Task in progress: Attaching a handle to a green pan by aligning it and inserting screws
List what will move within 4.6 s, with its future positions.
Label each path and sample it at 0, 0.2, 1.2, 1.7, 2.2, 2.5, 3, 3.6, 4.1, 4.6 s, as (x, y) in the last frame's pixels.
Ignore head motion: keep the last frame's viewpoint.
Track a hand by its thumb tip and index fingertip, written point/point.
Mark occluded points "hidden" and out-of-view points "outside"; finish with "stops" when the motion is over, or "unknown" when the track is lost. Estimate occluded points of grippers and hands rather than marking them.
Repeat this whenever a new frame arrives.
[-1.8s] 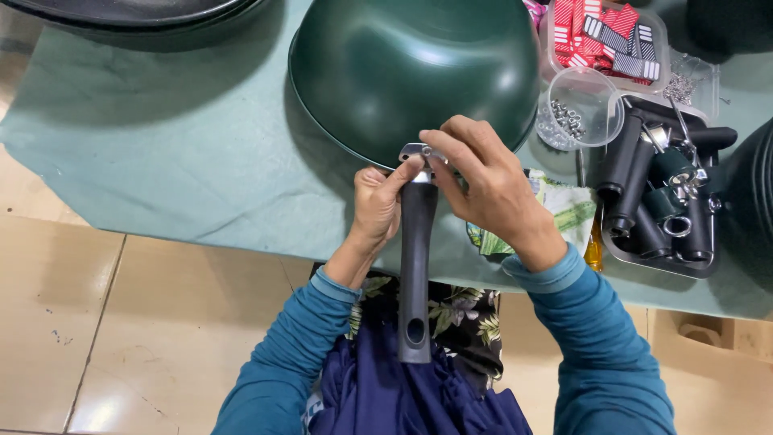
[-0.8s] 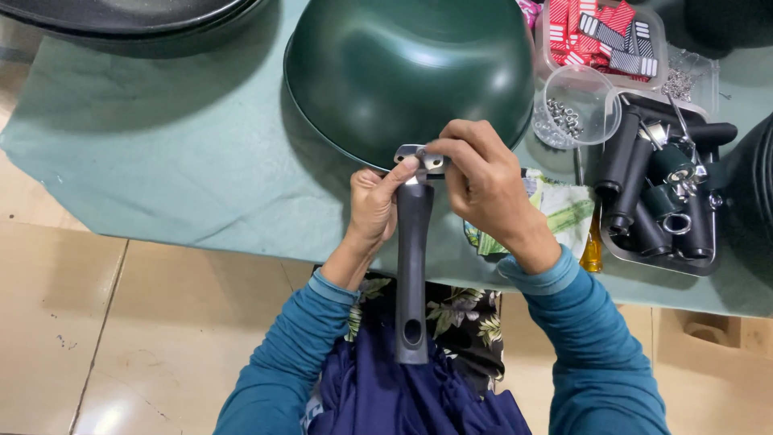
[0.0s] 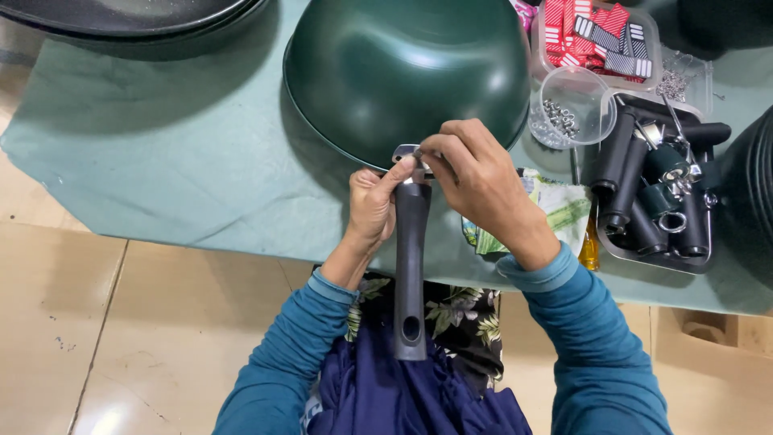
green pan: (407, 68) (406, 67) (407, 67) (406, 70) (404, 68) (404, 69) (403, 73) (402, 86) (396, 74) (396, 74)
black pan handle with metal bracket: (409, 253) (411, 252) (410, 252) (416, 252) (412, 249) (410, 250) (403, 247) (401, 256) (392, 258) (392, 258)
left hand: (414, 162)/(414, 163) (414, 163)/(415, 161) (411, 163)/(413, 162) (412, 165)/(413, 160) (406, 166)/(407, 162) (408, 164)/(410, 159) (401, 173)/(402, 168) (379, 211)/(362, 181) (468, 142)/(480, 114) (554, 86)/(551, 82)
right hand: (425, 150)/(422, 146) (427, 149)/(420, 152) (427, 149)/(418, 149) (422, 151)/(425, 153) (420, 153)/(423, 151) (421, 155)/(419, 153) (417, 166)/(413, 166) (411, 177)/(405, 179) (521, 124)/(515, 114) (556, 105)/(555, 99)

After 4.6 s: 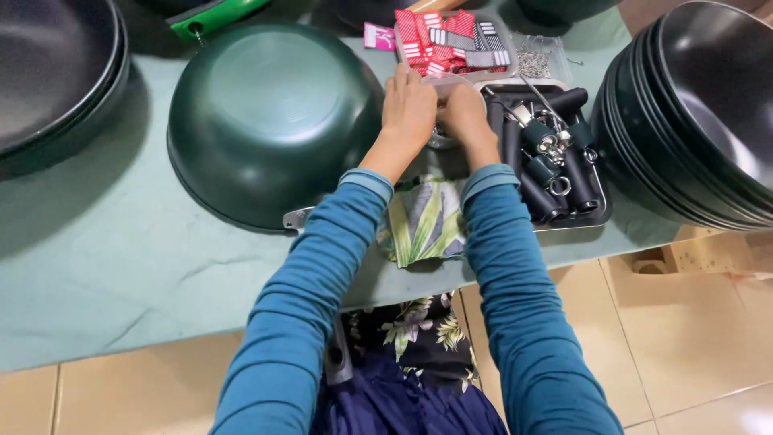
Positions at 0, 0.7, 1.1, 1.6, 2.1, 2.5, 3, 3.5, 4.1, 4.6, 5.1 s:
small metal nut: hidden hidden hidden hidden hidden (386, 137) (356, 179) (347, 192) (330, 241) (335, 227) (325, 237)
small metal screw: hidden hidden hidden hidden hidden (382, 138) (352, 179) (346, 192) (329, 242) (335, 228) (325, 238)
left hand: (426, 97)/(424, 94) (413, 84)/(410, 82) (417, 94)/(412, 79) (412, 104)/(408, 96) (394, 129)/(393, 126) (381, 146)/(380, 141) (344, 183)/(345, 186) (275, 232)/(273, 222) (249, 254)/(258, 240) (254, 254)/(263, 234) (266, 253)/(264, 228)
right hand: (439, 111)/(436, 106) (436, 108)/(433, 113) (429, 105)/(430, 104) (434, 88)/(435, 81) (443, 93)/(446, 87) (394, 144)/(390, 137) (360, 179)/(359, 175) (351, 189)/(350, 187) (330, 237)/(329, 234) (337, 223)/(333, 221) (329, 232)/(324, 232)

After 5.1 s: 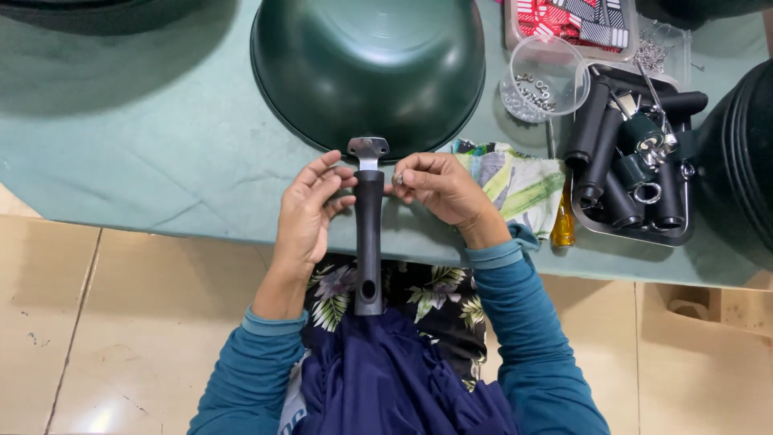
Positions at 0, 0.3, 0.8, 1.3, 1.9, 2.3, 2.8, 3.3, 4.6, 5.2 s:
green pan: (368, 54) (368, 54) (370, 50) (372, 50) (374, 56) (375, 58) (379, 55) (379, 55) (386, 59) (385, 59)
small metal nut: (368, 143) (368, 143) (368, 131) (373, 131) (374, 133) (376, 131) (380, 124) stops
small metal nut: (399, 179) (403, 176) (428, 169) (422, 174) (407, 173) (398, 173) stops
small metal screw: (397, 180) (402, 177) (427, 170) (421, 175) hidden hidden hidden hidden (403, 142) (401, 140)
left hand: (337, 180)/(338, 155) (336, 186)/(335, 160) (343, 166)/(347, 154) (375, 151)/(371, 158) (377, 143)/(372, 128) (378, 139)/(372, 123) (384, 133)/(378, 119) (386, 132)/(377, 117) (387, 141)/(380, 126) (386, 152)/(378, 138)
right hand: (404, 175)/(398, 174) (405, 173)/(399, 173) (425, 168)/(419, 169) (419, 174)/(414, 175) (397, 183)/(402, 177) (401, 178)/(398, 169) (413, 150)/(414, 137) (408, 139)/(406, 113) (398, 142)/(396, 123) (398, 145)/(397, 131)

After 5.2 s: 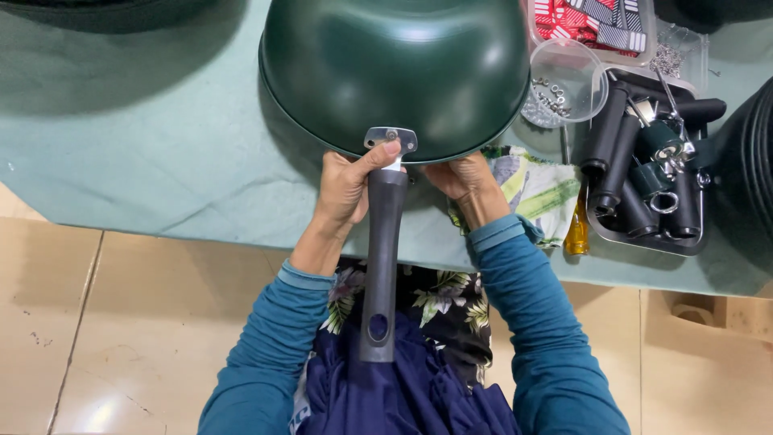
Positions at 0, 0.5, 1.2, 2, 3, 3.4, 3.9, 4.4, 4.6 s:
small metal nut: (412, 178) hidden hidden (403, 149) (402, 152) (400, 154) (402, 154) (399, 154) (404, 150)
right hand: (407, 150)/(406, 136) (413, 189)/(408, 179) (415, 194)/(420, 189) (401, 158)/(408, 151) (400, 158)/(409, 146) (396, 161)/(401, 153) (399, 162)/(411, 151) (417, 165)/(407, 154) (441, 164)/(426, 173)

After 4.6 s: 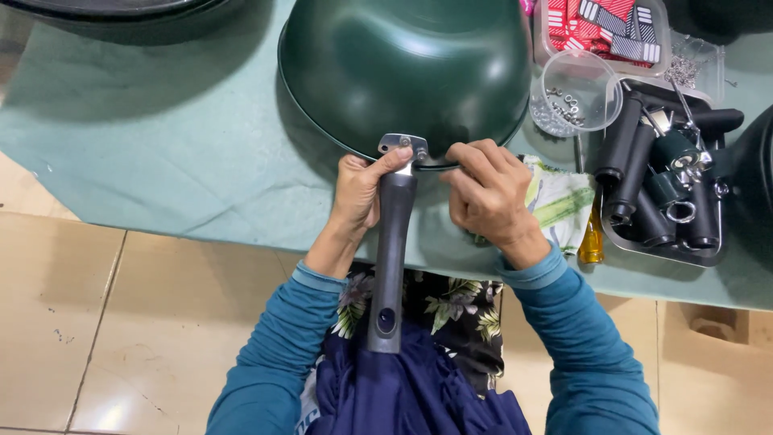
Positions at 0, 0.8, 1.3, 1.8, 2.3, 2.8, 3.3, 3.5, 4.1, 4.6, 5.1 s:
right hand: (460, 165)/(445, 174) (451, 155)/(427, 147) (418, 155)/(421, 143) (424, 149)/(422, 149) (422, 153)/(430, 158) (420, 151)/(429, 156) (418, 154)/(424, 148) (425, 152)/(426, 153) (424, 150)/(423, 140) (412, 138)/(408, 140) (414, 138)/(412, 139)

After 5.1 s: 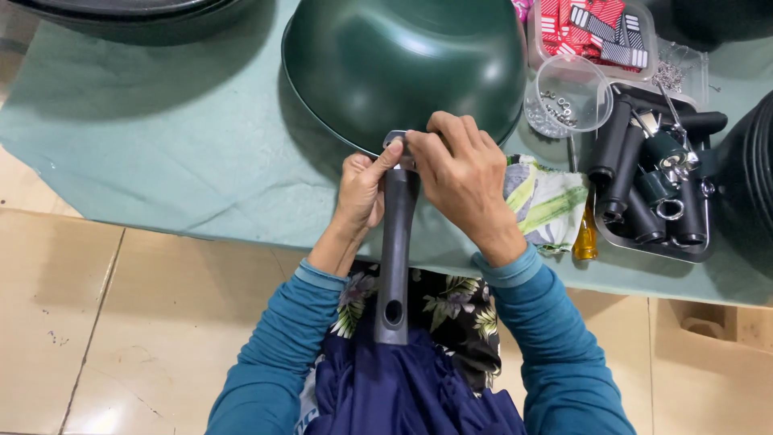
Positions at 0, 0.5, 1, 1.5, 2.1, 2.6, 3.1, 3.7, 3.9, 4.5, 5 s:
left hand: (397, 151)/(402, 154) (396, 153)/(399, 154) (397, 154)/(400, 153) (398, 153)/(401, 157) (398, 153)/(401, 158) (400, 153)/(402, 159) (391, 193)/(377, 165) (446, 153)/(462, 120) (527, 107)/(555, 93) (556, 85)/(559, 81) (566, 94)/(565, 83)
right hand: (416, 138)/(415, 139) (442, 147)/(418, 147) (428, 136)/(412, 139) (413, 141)/(418, 147) (421, 141)/(418, 146) (415, 145)/(418, 150) (406, 167)/(408, 163) (480, 142)/(481, 135) (566, 106)/(565, 101) (580, 115)/(566, 116) (567, 116)/(573, 121)

